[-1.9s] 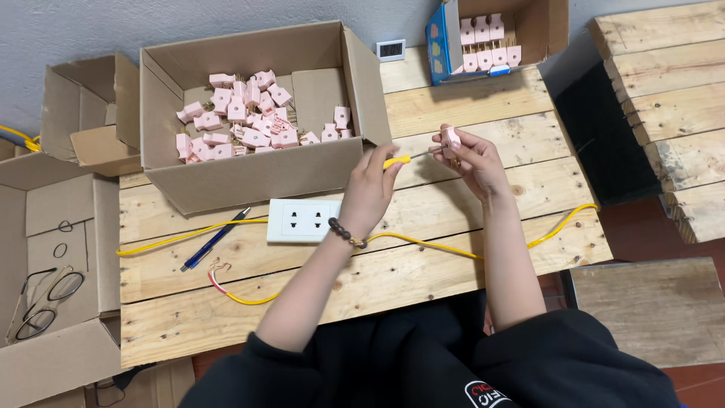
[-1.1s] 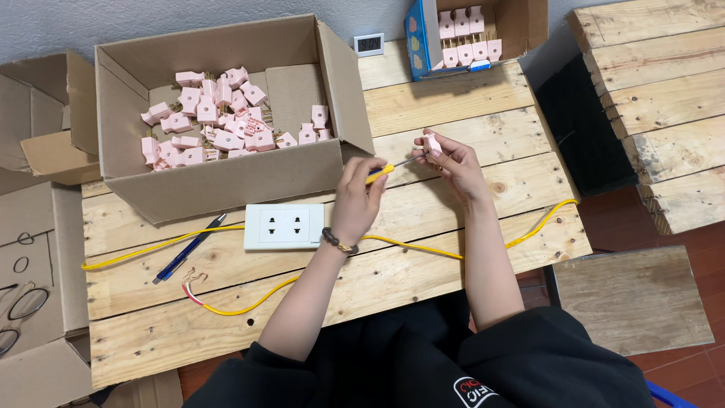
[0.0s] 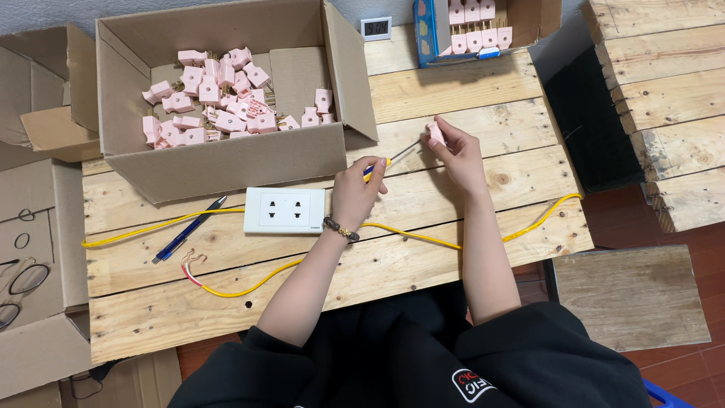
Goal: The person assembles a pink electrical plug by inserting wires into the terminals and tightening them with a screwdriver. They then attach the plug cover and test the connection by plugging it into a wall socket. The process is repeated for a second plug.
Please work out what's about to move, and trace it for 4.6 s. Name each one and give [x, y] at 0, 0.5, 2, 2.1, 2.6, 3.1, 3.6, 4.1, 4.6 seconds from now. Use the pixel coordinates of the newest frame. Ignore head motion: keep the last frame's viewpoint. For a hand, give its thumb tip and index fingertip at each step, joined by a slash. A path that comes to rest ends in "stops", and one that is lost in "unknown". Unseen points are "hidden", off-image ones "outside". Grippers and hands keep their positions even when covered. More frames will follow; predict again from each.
yellow and blue screwdriver: [385, 163] [384, 164] [371, 189] [372, 192] [359, 186] [358, 198] [357, 188] [353, 183] [339, 189]
pink plug body with brass pins: [435, 135] [431, 132] [406, 162] [406, 162] [408, 160] [434, 136] [407, 153] [400, 156] [421, 146]
pink plug cover: [438, 133] [435, 130] [407, 158] [406, 160] [395, 156] [397, 194] stops
left hand: [382, 160]/[386, 167] [383, 164]/[380, 165] [402, 180]/[400, 160] [404, 182]/[402, 151] [399, 178]/[393, 155] [386, 212]/[393, 192] [404, 180]/[388, 153] [393, 174]/[384, 154] [356, 177]/[365, 158]
right hand: [429, 142]/[432, 118] [423, 140]/[431, 113] [421, 158]/[397, 140] [418, 161]/[394, 143] [418, 159]/[395, 158] [443, 139]/[427, 120] [402, 167]/[403, 142] [399, 161]/[398, 144] [417, 146]/[422, 136]

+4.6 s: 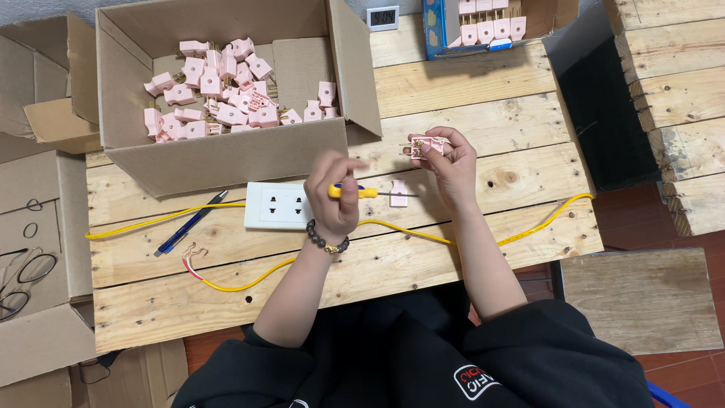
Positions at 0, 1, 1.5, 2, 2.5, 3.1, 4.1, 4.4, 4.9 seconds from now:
yellow and blue screwdriver: [338, 192] [396, 181] [390, 172] [381, 173] [376, 172] [387, 167] [387, 164] [383, 166] [377, 166]
pink plug body with brass pins: [426, 146] [432, 143] [435, 142] [430, 146] [426, 151] [440, 143] [441, 141] [437, 143] [433, 143]
left hand: [355, 180]/[366, 159] [400, 185]/[397, 186] [391, 173]/[387, 171] [380, 168]/[374, 151] [378, 174]/[381, 167] [388, 175]/[380, 165] [383, 175]/[382, 149] [373, 165]/[373, 162] [368, 163]/[369, 165]
right hand: [422, 146]/[428, 135] [427, 143]/[434, 135] [430, 143]/[438, 136] [424, 147]/[432, 139] [419, 150]/[426, 142] [434, 142]/[442, 134] stops

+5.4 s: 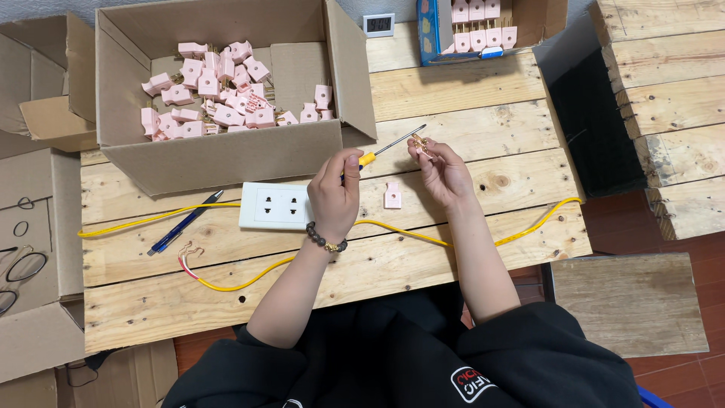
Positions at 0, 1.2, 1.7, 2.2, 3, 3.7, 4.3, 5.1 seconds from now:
yellow and blue screwdriver: [369, 158] [385, 166] [384, 166] [378, 169] [386, 169] [383, 165] [380, 165] [379, 172]
pink plug body with brass pins: [420, 147] [434, 140] [431, 144] [421, 145] [436, 140] [430, 144] stops
left hand: [352, 156]/[361, 152] [384, 173]/[381, 168] [382, 174]/[385, 167] [376, 168]/[373, 157] [384, 177]/[381, 167] [376, 176]/[388, 169] [381, 174]/[379, 158] [382, 175]/[377, 153]
right hand: [426, 146]/[424, 139] [427, 145]/[443, 131] [425, 149]/[440, 141] [418, 151]/[435, 141] [429, 146]/[446, 137] [425, 148]/[441, 140] stops

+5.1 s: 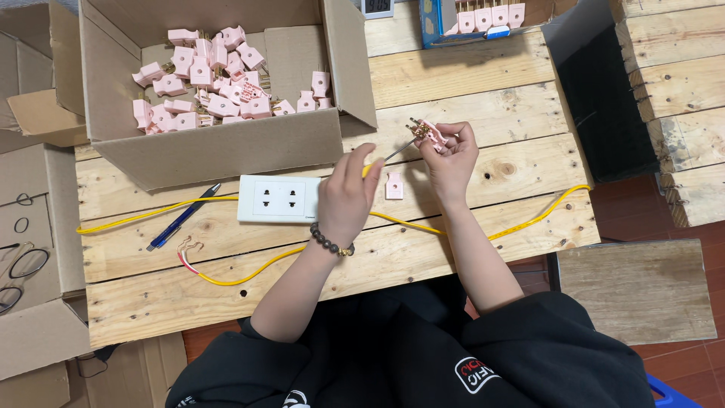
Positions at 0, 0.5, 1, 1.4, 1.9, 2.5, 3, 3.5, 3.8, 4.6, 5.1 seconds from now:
yellow and blue screwdriver: [377, 163] [378, 161] [374, 163] [356, 132] [373, 148] [372, 154] [372, 160] stops
pink plug body with brass pins: [429, 134] [428, 136] [424, 135] [426, 129] [425, 125] [434, 160] [437, 176] [418, 176] [431, 183] [419, 189] [402, 211]
yellow cable with stripped ends: [386, 218] [386, 218] [386, 218] [386, 218] [386, 218] [386, 218] [386, 218] [367, 210] [371, 193] [398, 227] [442, 178]
left hand: [381, 167]/[375, 145] [380, 167]/[376, 146] [373, 162]/[364, 143] [343, 147]/[341, 132] [371, 168]/[376, 169] [374, 176]/[379, 170] [175, 233]/[177, 222] [190, 263]/[188, 271] [212, 248]/[205, 230] [342, 356]/[346, 352] [376, 229]/[368, 209]
right hand: [423, 139]/[440, 129] [421, 140]/[436, 129] [420, 140]/[436, 130] [425, 136]/[438, 124] [430, 136]/[424, 114] [447, 167]/[434, 147] [449, 182]/[430, 165] [431, 186]/[415, 168] [444, 194]/[430, 170] [432, 205]/[422, 176] [408, 226]/[407, 188]

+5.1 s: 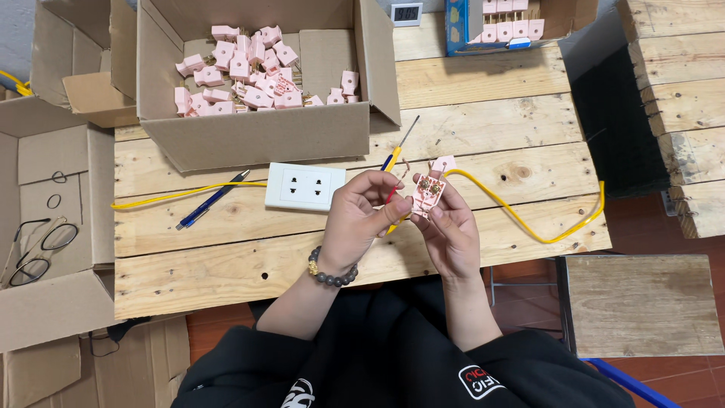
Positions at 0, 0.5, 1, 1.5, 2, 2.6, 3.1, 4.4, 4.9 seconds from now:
pink plug body with brass pins: [427, 195] [412, 210] [408, 215] [413, 217] [416, 214] [423, 208] [427, 211] [420, 213] [420, 209]
yellow cable with stripped ends: [461, 172] [468, 180] [469, 181] [470, 180] [470, 179] [472, 175] stops
left hand: [407, 203]/[399, 186] [408, 191]/[399, 178] [409, 189]/[400, 180] [411, 204]/[410, 194] [414, 205]/[408, 203] [416, 213]/[410, 220] [417, 220]/[417, 224] [409, 217]/[412, 216] [403, 212]/[410, 207]
right hand: [433, 209]/[432, 175] [418, 224]/[421, 189] [417, 223]/[419, 195] [419, 217]/[421, 196] [419, 218]/[423, 199] [425, 214]/[432, 198] [430, 214]/[433, 200] [434, 208]/[430, 195] [418, 211]/[428, 194]

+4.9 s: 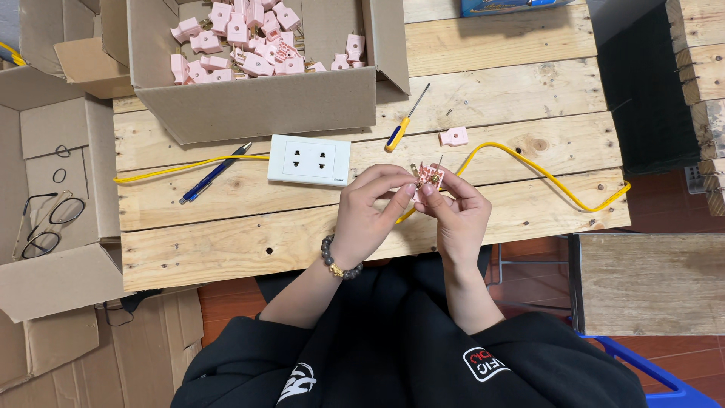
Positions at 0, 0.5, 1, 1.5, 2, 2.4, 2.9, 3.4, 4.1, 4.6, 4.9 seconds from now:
pink plug body with brass pins: [427, 182] [423, 187] [421, 194] [419, 204] [422, 200] [424, 199] [422, 197] [423, 193] [447, 171] [449, 175] [453, 169]
left hand: [408, 184]/[416, 179] [405, 180]/[407, 162] [412, 186]/[411, 186] [419, 220]/[417, 213] [408, 184]/[413, 182] [409, 180]/[413, 181] [409, 179]/[416, 180] [408, 178]/[414, 177] [437, 191]/[448, 177] [431, 171]/[443, 158] [430, 190]/[419, 165]
right hand: [425, 185]/[436, 166] [423, 190]/[428, 171] [421, 198]/[424, 176] [421, 204]/[416, 183] [427, 203]/[421, 180] [426, 204]/[420, 179] [423, 200]/[420, 179] [418, 199]/[420, 177] [445, 174]/[459, 153] [448, 174]/[459, 157] [453, 168]/[465, 151]

